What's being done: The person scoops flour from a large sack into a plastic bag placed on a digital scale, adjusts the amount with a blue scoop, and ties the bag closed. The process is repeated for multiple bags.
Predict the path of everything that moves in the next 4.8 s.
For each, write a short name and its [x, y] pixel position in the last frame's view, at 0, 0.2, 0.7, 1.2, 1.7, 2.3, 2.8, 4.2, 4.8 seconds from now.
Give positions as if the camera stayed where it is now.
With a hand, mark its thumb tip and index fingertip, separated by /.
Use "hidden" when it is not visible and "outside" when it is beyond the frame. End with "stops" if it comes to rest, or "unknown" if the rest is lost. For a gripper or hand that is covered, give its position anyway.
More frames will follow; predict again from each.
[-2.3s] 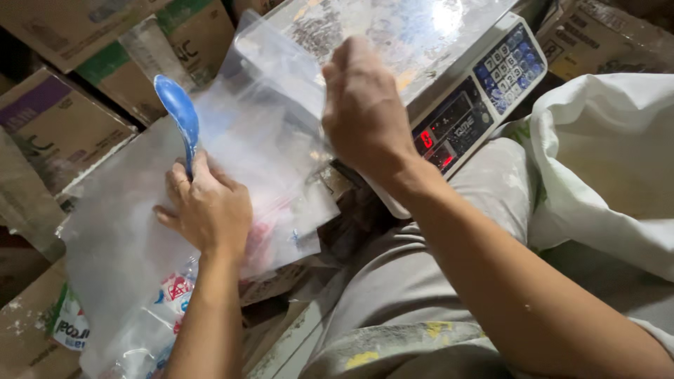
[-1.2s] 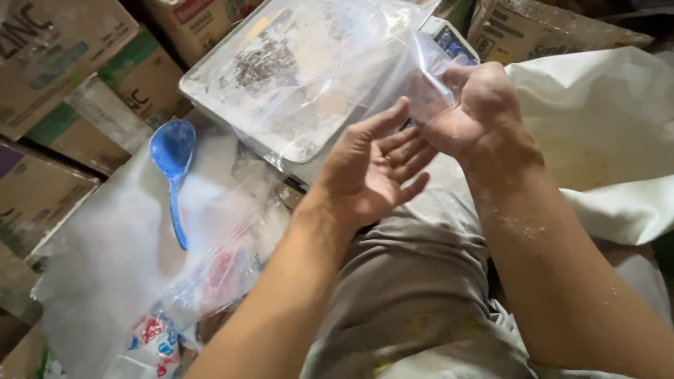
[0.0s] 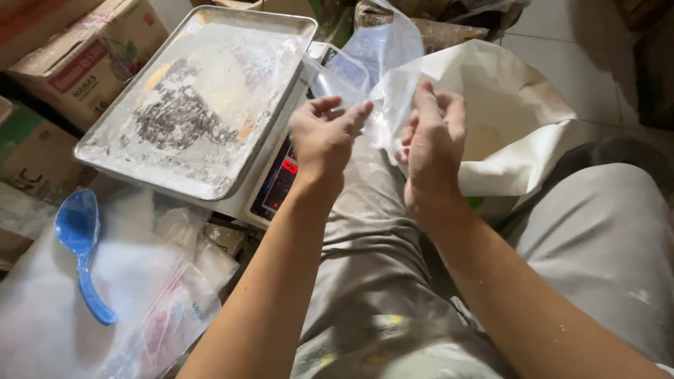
clear plastic bag: [371, 68] [373, 83] [381, 102] [396, 102] [460, 86] [439, 104] [462, 120] [450, 99] [427, 77]
left hand: [364, 102]/[344, 101] [390, 115]/[386, 121] [425, 152]/[405, 161] [404, 134]/[389, 138] [409, 100]/[418, 104] [372, 94]/[393, 103] [436, 109]/[441, 126] [403, 95]/[416, 84] [378, 81]/[381, 47]
right hand: [428, 83]/[422, 96] [389, 102]/[408, 101] [427, 116]/[408, 136] [446, 119]/[414, 130] [469, 107]/[442, 114] [496, 96]/[504, 110] [515, 73]/[510, 97] [467, 101]/[475, 92] [489, 72]/[477, 67]

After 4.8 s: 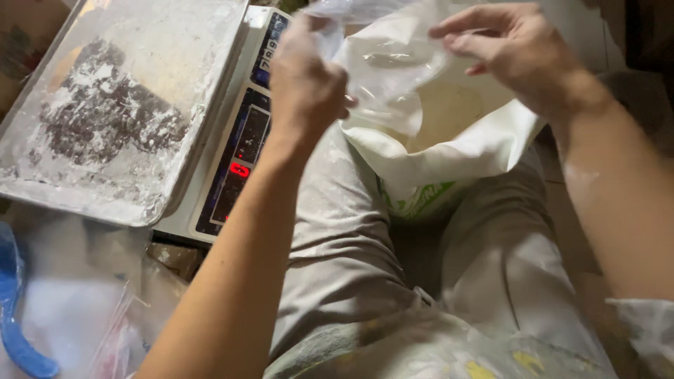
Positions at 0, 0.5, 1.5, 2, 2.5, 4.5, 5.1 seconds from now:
clear plastic bag: [384, 58] [347, 52] [331, 40] [324, 46] [332, 49] [381, 72] [384, 80]
translucent white flour scoop: hidden hidden hidden hidden [376, 118] [417, 141] [423, 158]
left hand: [324, 68]/[325, 23] [292, 65]/[284, 17] [283, 71]/[275, 34] [285, 77]/[276, 47] [288, 82]/[282, 50] [307, 55]/[306, 48] [330, 104]/[338, 83]
right hand: [457, 48]/[444, 41] [420, 177]/[417, 175] [399, 136]/[412, 140] [397, 102]/[454, 91] [371, 125]/[388, 76] [422, 140]/[416, 123] [411, 154]/[406, 143]

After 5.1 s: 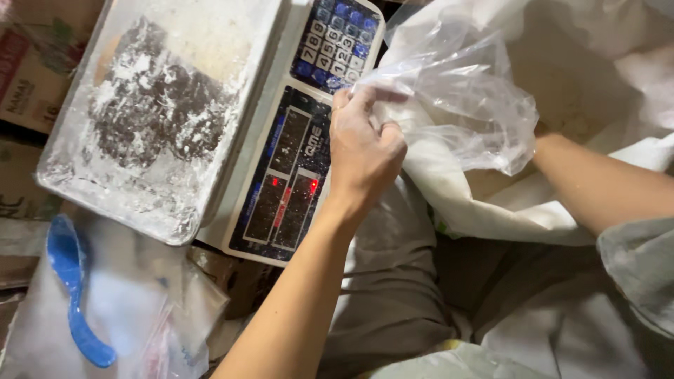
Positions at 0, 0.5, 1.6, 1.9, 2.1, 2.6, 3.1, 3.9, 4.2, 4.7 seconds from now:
clear plastic bag: [458, 100] [448, 108] [408, 51] [356, 14] [332, 57] [425, 122] [505, 129] [425, 137] [401, 154] [343, 147]
translucent white flour scoop: [497, 164] [501, 179] [524, 142] [537, 105] [561, 89] [639, 36] outside [499, 25] [414, 31] [322, 11]
left hand: [382, 128]/[395, 100] [367, 148]/[390, 109] [328, 66]/[338, 10] [262, 55]/outside [222, 39]/outside [455, 32]/[433, 47] outside [405, 71]/outside [322, 81]/outside [212, 44]/outside
right hand: [481, 158]/[477, 139] [489, 163]/[482, 156] [583, 132]/[576, 122] [635, 102]/[647, 74] [671, 82]/[665, 60] outside outside [464, 91]/outside [421, 103]/outside [378, 85]/outside

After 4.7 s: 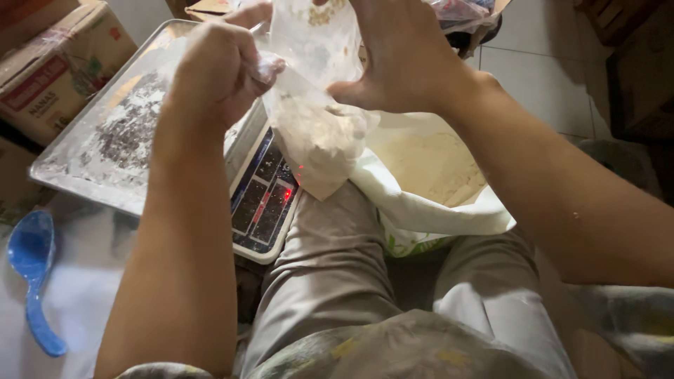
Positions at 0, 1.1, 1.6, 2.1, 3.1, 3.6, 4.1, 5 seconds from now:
clear plastic bag: [316, 132] [320, 127] [315, 118] [317, 114] [319, 110] [317, 112] [317, 111] [316, 122]
translucent white flour scoop: [316, 44] [418, 132] [422, 156] [410, 149] [398, 194] [406, 179] [398, 197] [423, 193]
left hand: [254, 55]/[280, 6] [255, 94]/[261, 54] [248, 96]/[255, 52] [249, 94]/[261, 54] [248, 93]/[261, 58] [248, 96]/[259, 61] [246, 98]/[258, 62] [246, 117]/[258, 73]
right hand: [339, 90]/outside [446, 121]/[470, 115] [419, 169]/[454, 132] [410, 170]/[425, 131] [402, 201]/[393, 185] [410, 194]/[416, 160] [407, 207]/[398, 179] [434, 183]/[429, 178]

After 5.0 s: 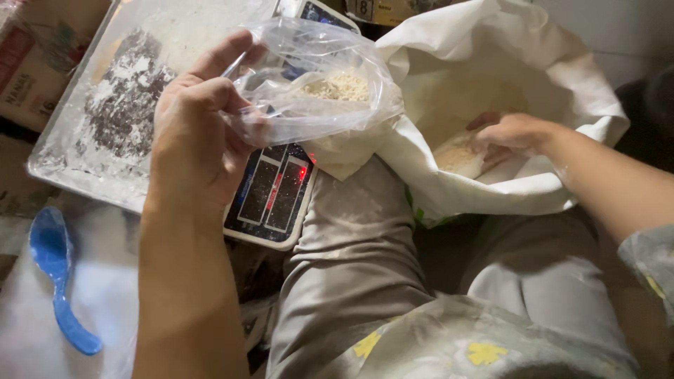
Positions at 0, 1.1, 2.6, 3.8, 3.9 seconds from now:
clear plastic bag: [329, 97] [336, 98] [341, 133] [335, 130] [328, 133]
translucent white flour scoop: [461, 156] [494, 79] [348, 20] [319, 57] [309, 60]
left hand: [238, 104]/[247, 36] [267, 17]/outside [299, 58]/[324, 11] [250, 80]/[270, 7] [239, 80]/[262, 3]
right hand: [477, 145]/[469, 136] [551, 60]/[569, 44] [338, 59]/outside [351, 105]/[279, 19] [349, 108]/[269, 18]

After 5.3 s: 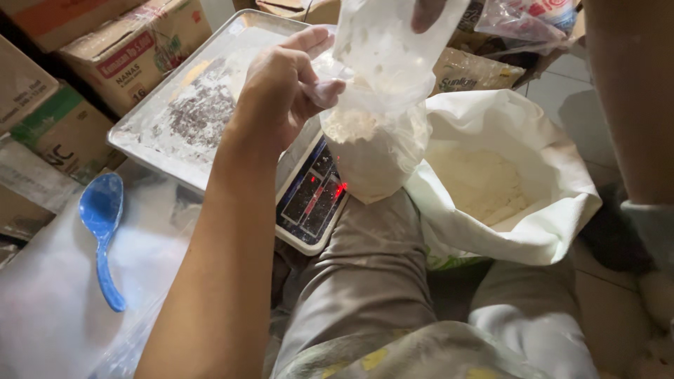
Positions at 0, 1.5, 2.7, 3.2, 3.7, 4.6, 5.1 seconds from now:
clear plastic bag: [374, 137] [377, 118] stops
translucent white flour scoop: hidden [523, 94] [501, 204] [491, 212] [481, 215] hidden hidden
left hand: [305, 77]/[325, 33] [305, 85]/[320, 47] [314, 97]/[323, 66] [315, 101]/[328, 70] [314, 104]/[326, 72] [317, 106]/[331, 73] [312, 107]/[325, 77]

